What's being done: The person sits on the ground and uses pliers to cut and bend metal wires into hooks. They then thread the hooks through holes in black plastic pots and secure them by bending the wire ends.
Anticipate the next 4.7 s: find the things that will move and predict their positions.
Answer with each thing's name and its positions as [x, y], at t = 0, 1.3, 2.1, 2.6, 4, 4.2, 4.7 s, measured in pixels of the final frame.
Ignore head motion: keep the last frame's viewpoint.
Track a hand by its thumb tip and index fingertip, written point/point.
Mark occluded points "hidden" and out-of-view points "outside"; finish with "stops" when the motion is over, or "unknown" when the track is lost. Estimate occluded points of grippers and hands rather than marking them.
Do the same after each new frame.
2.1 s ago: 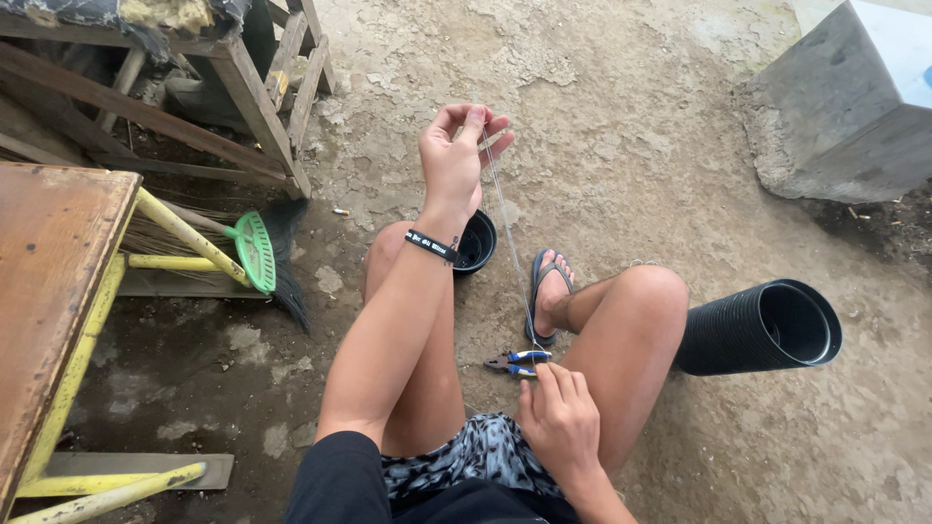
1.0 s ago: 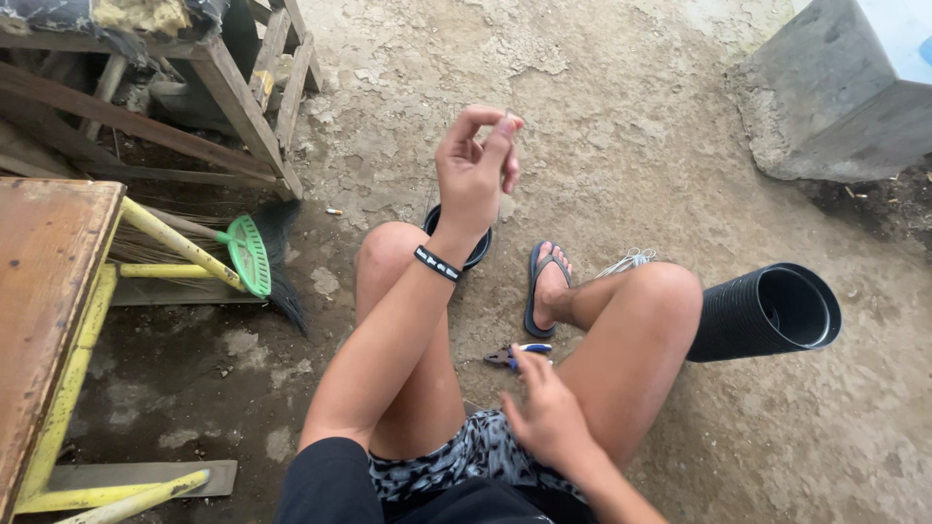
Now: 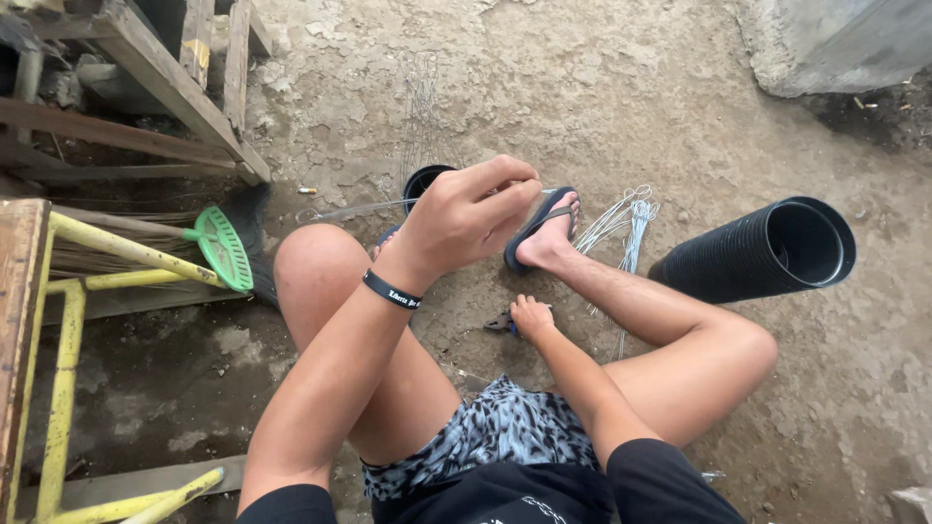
blue-handled pliers: [504, 323] [627, 270] [627, 261] [625, 258] [613, 258] [631, 250] [519, 333]
thin looped metal wires: [408, 201] [468, 234] [472, 228] [472, 227] [468, 232] [468, 228] [566, 226]
left hand: [527, 206]/[532, 192] [599, 274]/[600, 254] [595, 270]/[605, 246] [596, 264]/[602, 243] [593, 253]/[598, 246] [588, 242]/[594, 230] [600, 216]/[601, 207]
right hand: [511, 316]/[509, 301] [606, 285]/[607, 273] [601, 276]/[605, 272] [598, 270]/[604, 268] [580, 255]/[587, 244] [602, 243]/[609, 252] [515, 342]/[528, 335]

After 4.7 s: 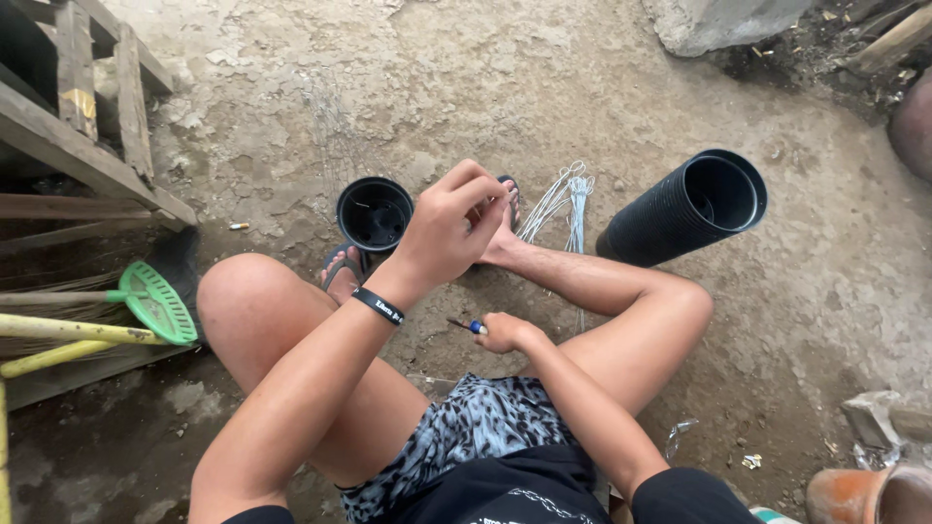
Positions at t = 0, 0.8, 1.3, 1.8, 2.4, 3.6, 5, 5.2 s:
blue-handled pliers: [473, 326] [467, 345] stops
thin looped metal wires: [473, 218] [422, 171] [447, 190] [377, 226] [369, 216] [340, 204] [477, 175] [466, 192]
left hand: [503, 203]/[501, 195] [449, 156]/[448, 155] [478, 177]/[473, 172] [474, 182]/[475, 174] [489, 190]/[484, 184] [474, 186]/[472, 183] [425, 180]/[427, 179] [420, 188]/[421, 191]
right hand: [472, 336]/[484, 327] [477, 187]/[477, 148] [488, 170]/[485, 163] [501, 175]/[501, 167] [501, 190]/[502, 181] [488, 183]/[502, 186] [558, 173]/[558, 183] [557, 202]/[556, 210]

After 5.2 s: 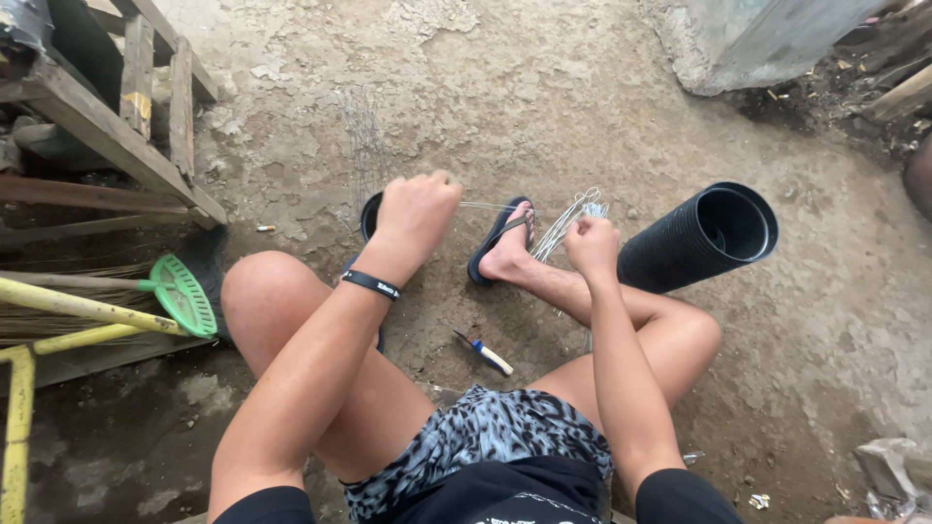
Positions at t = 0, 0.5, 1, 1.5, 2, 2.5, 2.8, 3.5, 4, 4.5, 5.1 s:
thin looped metal wires: [488, 205] [475, 171] [479, 227] [482, 222] [494, 218] [492, 212] [494, 211] [496, 201] [501, 195] [517, 201] [511, 193]
left hand: [447, 198]/[448, 200] [477, 182]/[467, 121] [485, 194]/[486, 162] [489, 205]/[487, 172] [489, 205]/[492, 190] [486, 202]/[491, 190] [485, 202]/[488, 188] [485, 204]/[490, 191] [497, 196]/[499, 189] [514, 212]/[515, 205] [509, 201]/[508, 192]
right hand: [573, 221]/[572, 229] [511, 288]/[503, 295] [501, 230]/[499, 217] [489, 215]/[489, 213] [499, 210]/[499, 206] [498, 222]/[494, 211] [498, 220]/[497, 208] [510, 209]/[512, 205] [516, 215]/[518, 209] [527, 206]/[522, 184] [515, 193]/[521, 192]

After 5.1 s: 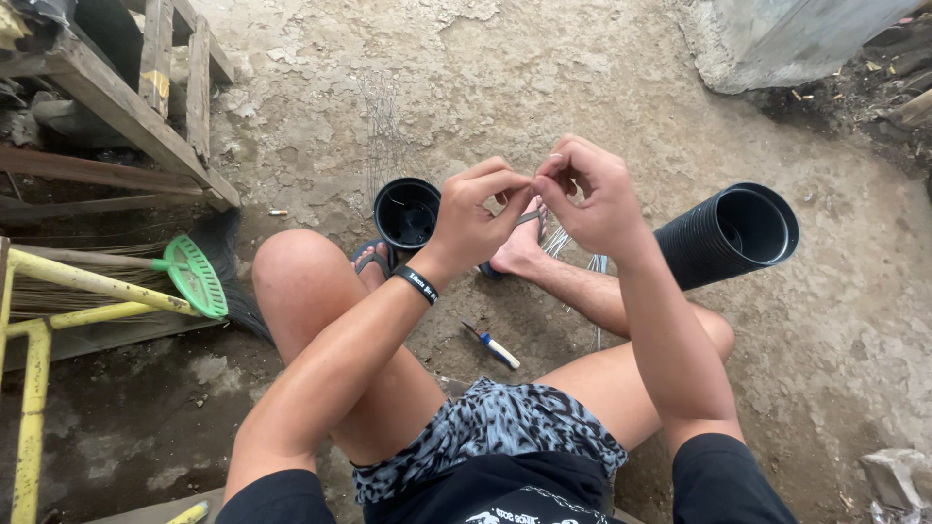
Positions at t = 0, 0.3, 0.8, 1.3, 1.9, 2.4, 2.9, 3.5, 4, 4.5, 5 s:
thin looped metal wires: [533, 183] [529, 162] [536, 175] [524, 168] [513, 167] [523, 166] [501, 188] [492, 172] [490, 164] [489, 181] [509, 167]
left hand: [532, 191]/[531, 183] [531, 175]/[531, 164] [534, 186]/[537, 178] [525, 173]/[521, 172] [503, 144]/[499, 145] [502, 139]/[499, 139] [454, 103]/[452, 110] [446, 98]/[444, 107] [432, 96]/[428, 106] [426, 91]/[425, 99] [498, 136]/[496, 139]
right hand: [537, 184]/[544, 183] [535, 164]/[537, 161] [542, 173]/[543, 170] [534, 177]/[528, 162] [530, 201]/[523, 201] [549, 207]/[542, 206] [574, 266]/[566, 255] [552, 240]/[549, 231] [558, 240]/[557, 234] [556, 277]/[557, 288] [564, 219]/[566, 194]

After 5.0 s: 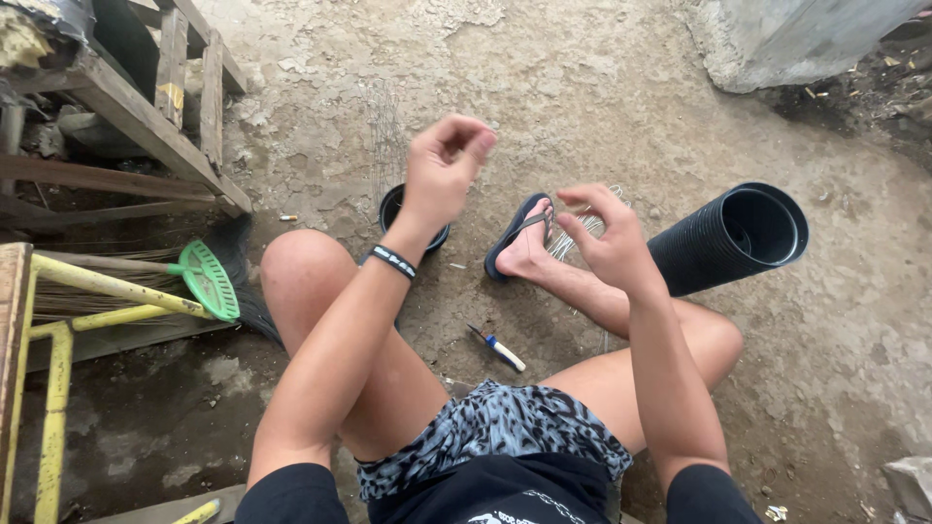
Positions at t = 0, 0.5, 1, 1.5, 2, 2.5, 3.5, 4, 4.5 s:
thin looped metal wires: [502, 167] [549, 157] [673, 173] [672, 179] [708, 189] [725, 189] [704, 171] [705, 144] [712, 127]
left hand: [491, 137]/[490, 139] [504, 169]/[496, 151] [456, 152]/[475, 166] [482, 182]/[493, 196] [508, 251]/[525, 246] [507, 285]/[497, 300] [495, 213]/[488, 207] [494, 224]/[489, 218] [492, 191]/[480, 191]
right hand: [558, 217]/[560, 193] [571, 153]/[569, 159] [790, 163]/[772, 172] [774, 162]/[758, 170] [811, 158]/[792, 167] [825, 142]/[803, 160] [803, 156]/[803, 172] [784, 116]/[783, 134] [741, 111]/[742, 126]

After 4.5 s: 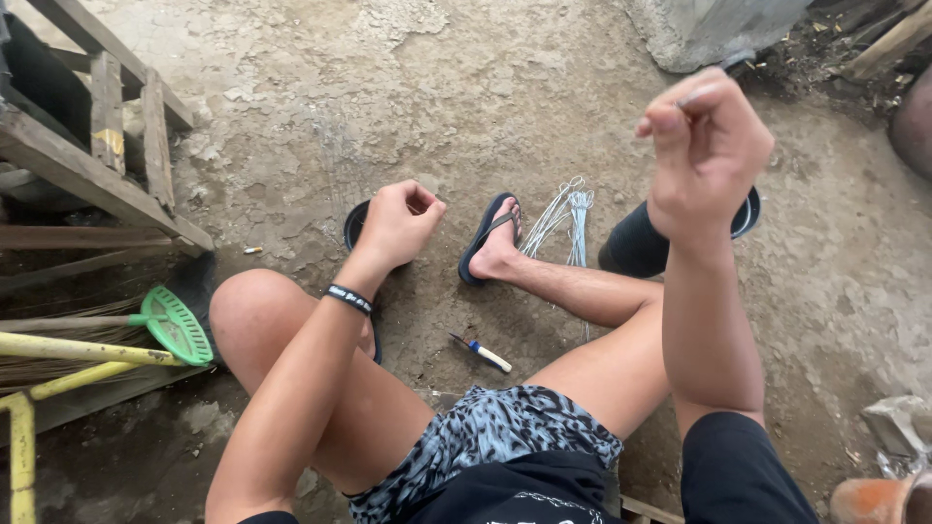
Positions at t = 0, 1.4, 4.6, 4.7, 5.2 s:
thin looped metal wires: [641, 124] [465, 171] [546, 188] [548, 193] [526, 203]
black plastic pot: [740, 213] [711, 201] [446, 234] stops
left hand: [445, 205]/[434, 206] [472, 194]/[473, 188] [298, 79]/[316, 82] [332, 143]/[340, 128] [321, 192]/[341, 200]
right hand: [657, 111]/[663, 123] [676, 213]/[676, 220] [561, 178]/[561, 177] [564, 183]/[563, 183] [544, 195]/[541, 193]

